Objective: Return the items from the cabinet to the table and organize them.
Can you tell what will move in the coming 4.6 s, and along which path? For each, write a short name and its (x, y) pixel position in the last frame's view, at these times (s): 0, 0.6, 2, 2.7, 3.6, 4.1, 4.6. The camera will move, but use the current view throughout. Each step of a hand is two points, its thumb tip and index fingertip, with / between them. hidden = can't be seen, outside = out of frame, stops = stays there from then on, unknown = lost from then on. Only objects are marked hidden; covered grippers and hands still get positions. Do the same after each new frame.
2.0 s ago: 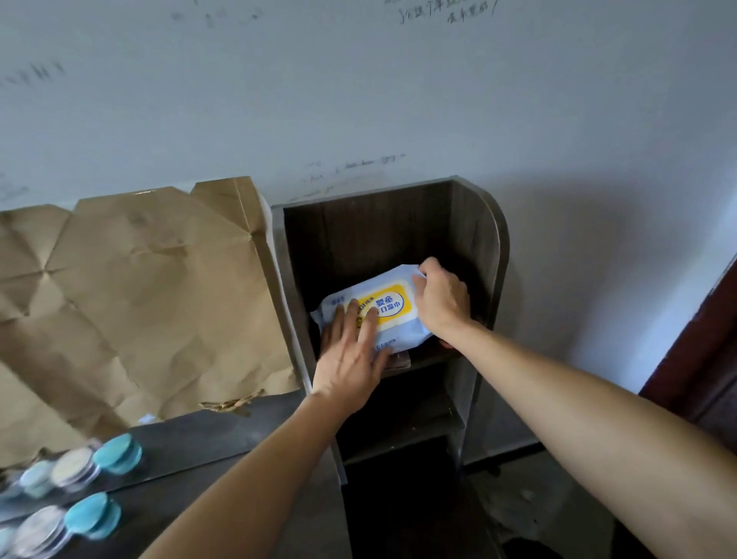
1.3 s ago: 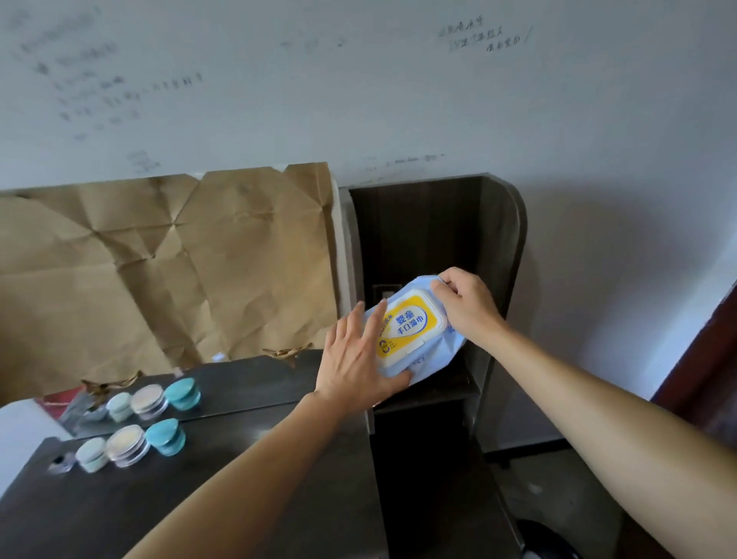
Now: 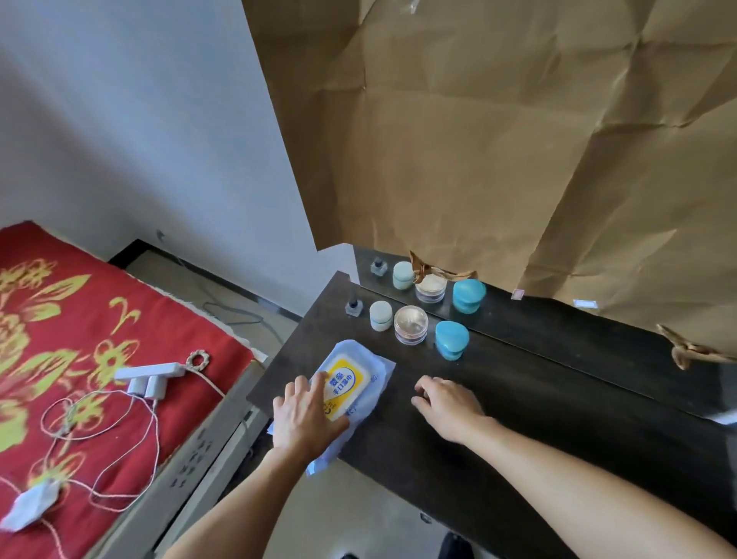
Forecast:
blue wet wipes pack with yellow lid: (339, 392) (325, 353) hidden hidden (336, 356) stops
small clear square blush compact: outside outside outside outside outside (583, 453) (498, 373)
small round pink-red jar: hidden hidden hidden outside outside outside (558, 381)
left hand: (349, 411)/(325, 378) (327, 371)/(313, 342) outside outside outside (590, 503)/(585, 440) (494, 381)/(505, 352)
right hand: (411, 392)/(415, 383) (393, 376)/(401, 371) outside outside outside (694, 508)/(689, 465) (537, 395)/(544, 377)

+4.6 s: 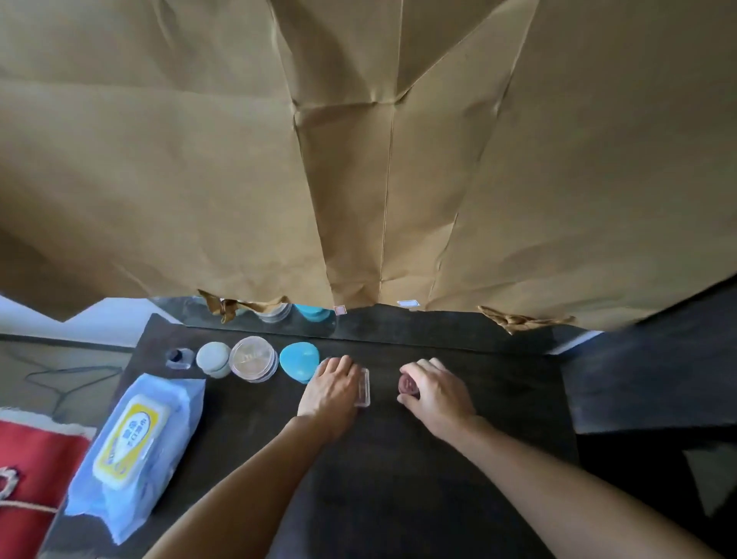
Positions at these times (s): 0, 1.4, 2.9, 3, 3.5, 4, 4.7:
small round pink-red jar: (409, 385) (394, 375) stops
pink rectangular box: outside outside outside outside outside outside (518, 505)
left hand: (356, 397)/(361, 359) outside outside outside outside outside outside/(385, 547)
right hand: (398, 398)/(402, 375) outside outside outside outside outside outside/(536, 484)

